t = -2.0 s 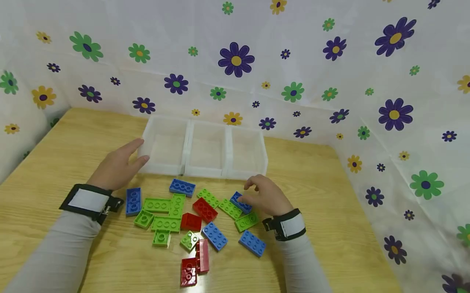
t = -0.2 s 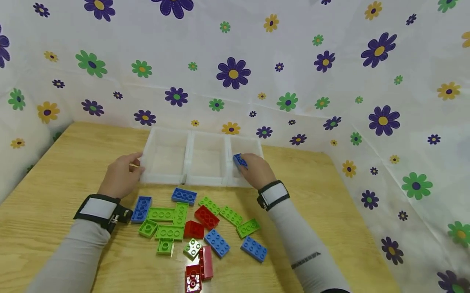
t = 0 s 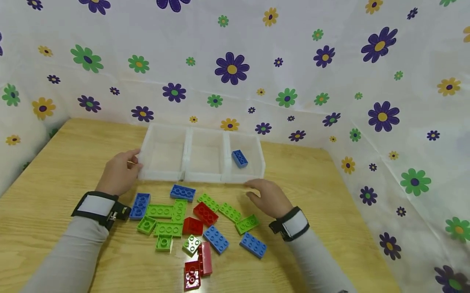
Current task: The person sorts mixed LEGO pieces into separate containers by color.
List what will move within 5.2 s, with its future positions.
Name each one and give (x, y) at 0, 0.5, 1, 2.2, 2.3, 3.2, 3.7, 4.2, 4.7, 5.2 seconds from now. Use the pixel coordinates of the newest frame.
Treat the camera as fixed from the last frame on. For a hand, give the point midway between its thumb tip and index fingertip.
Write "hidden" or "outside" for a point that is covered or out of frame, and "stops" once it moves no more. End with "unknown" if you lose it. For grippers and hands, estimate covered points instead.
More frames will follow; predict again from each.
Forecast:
green 2x4 plate: (247, 224) (247, 224) (256, 201) (197, 158) (200, 158) stops
red 2x4 brick: (206, 214) (206, 214) (206, 214) (206, 214) (206, 214) (203, 213) (209, 211) (194, 193) (179, 176) (166, 161)
right hand: (237, 187) (246, 227) (243, 200) (194, 153) (196, 150) (206, 212) (201, 216) (160, 156) (152, 160) (194, 170)

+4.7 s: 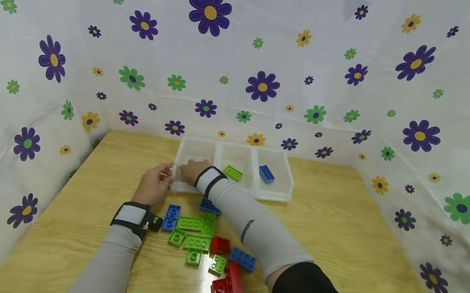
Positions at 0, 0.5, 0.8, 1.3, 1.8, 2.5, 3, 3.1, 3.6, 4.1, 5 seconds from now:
red 2x4 brick: (208, 188) (196, 172) stops
green 2x4 plate: (256, 227) (256, 227) (256, 225) (272, 228) hidden hidden (238, 169) stops
green 2x4 plate: (239, 214) (239, 214) (239, 214) (239, 214) (239, 214) (239, 214) (237, 212) (239, 213) (257, 220) hidden hidden
right hand: (181, 171) (224, 182) (250, 228) (259, 224) (232, 167) (222, 167) (226, 211) (228, 211) (244, 215) (226, 160) (212, 180)

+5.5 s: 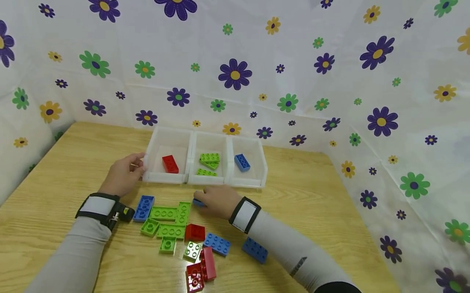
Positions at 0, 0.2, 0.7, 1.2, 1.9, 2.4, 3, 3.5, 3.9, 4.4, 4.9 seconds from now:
blue 2x4 brick: (199, 202) (219, 206) (242, 161) (238, 163) (245, 154) stops
blue 2x4 brick: (255, 250) (255, 250) (255, 250) (255, 250) (255, 250) (254, 252) (256, 186) (252, 183) (249, 180) (243, 175) (243, 175)
blue 2x4 brick: (217, 244) (217, 244) (217, 244) (217, 244) (217, 244) (217, 244) (217, 244) (217, 244) (217, 244) (217, 244) (237, 238)
right hand: (193, 201) (211, 204) (232, 161) (230, 152) (238, 195) (239, 246) (237, 186) (231, 165) (230, 161) (213, 243) (223, 234)

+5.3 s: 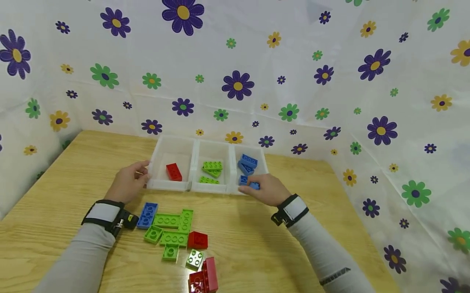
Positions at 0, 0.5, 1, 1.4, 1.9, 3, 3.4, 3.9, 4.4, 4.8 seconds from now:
blue 2x4 brick: (254, 186) (253, 180) (252, 174) (252, 169) stops
small red brick: (198, 240) (198, 240) (198, 240) (197, 240) (207, 229) (170, 168) (180, 159) stops
left hand: (148, 167) (148, 167) (149, 167) (149, 166) (149, 167) (149, 168) (148, 167) (148, 166) (168, 191) (156, 207)
right hand: (238, 187) (234, 167) (227, 171) (192, 230) (193, 226) (168, 164) (225, 144) (255, 167) stops

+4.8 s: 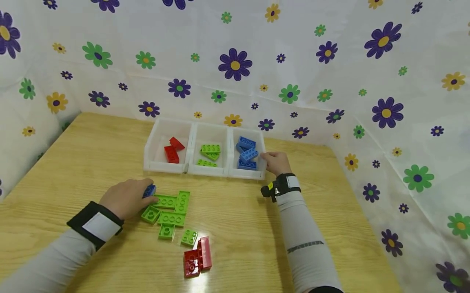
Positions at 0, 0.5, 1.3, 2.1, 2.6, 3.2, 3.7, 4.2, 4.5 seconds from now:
blue 2x4 brick: (149, 192) (170, 182) hidden (253, 158) stops
green 2x4 plate: (182, 202) (182, 202) (182, 202) (182, 202) (182, 219) (206, 186) (209, 168) (212, 153) (212, 153)
left hand: (153, 190) (174, 182) (251, 146) (214, 173) (188, 198) (205, 185) (211, 150) (210, 144) (180, 138)

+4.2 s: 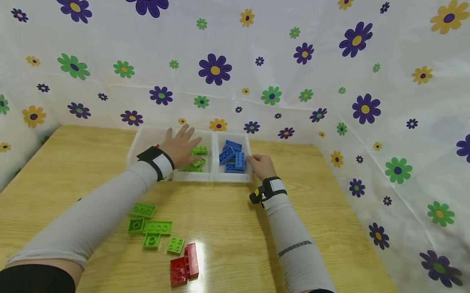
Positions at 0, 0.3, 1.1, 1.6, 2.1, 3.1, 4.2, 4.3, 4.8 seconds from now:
green 2x4 plate: (142, 210) (142, 210) (148, 206) (179, 172) (183, 168) (189, 161) stops
red 2x4 brick: (192, 260) (192, 260) (192, 260) (192, 260) (192, 260) (192, 260) (192, 260) (192, 261) (202, 211)
left hand: (195, 149) (164, 144) (153, 204) (179, 173) (198, 157) (128, 146) (130, 155) stops
right hand: (239, 156) (239, 156) (239, 156) (239, 156) (239, 155) (238, 156) (187, 234) (181, 249) (185, 207)

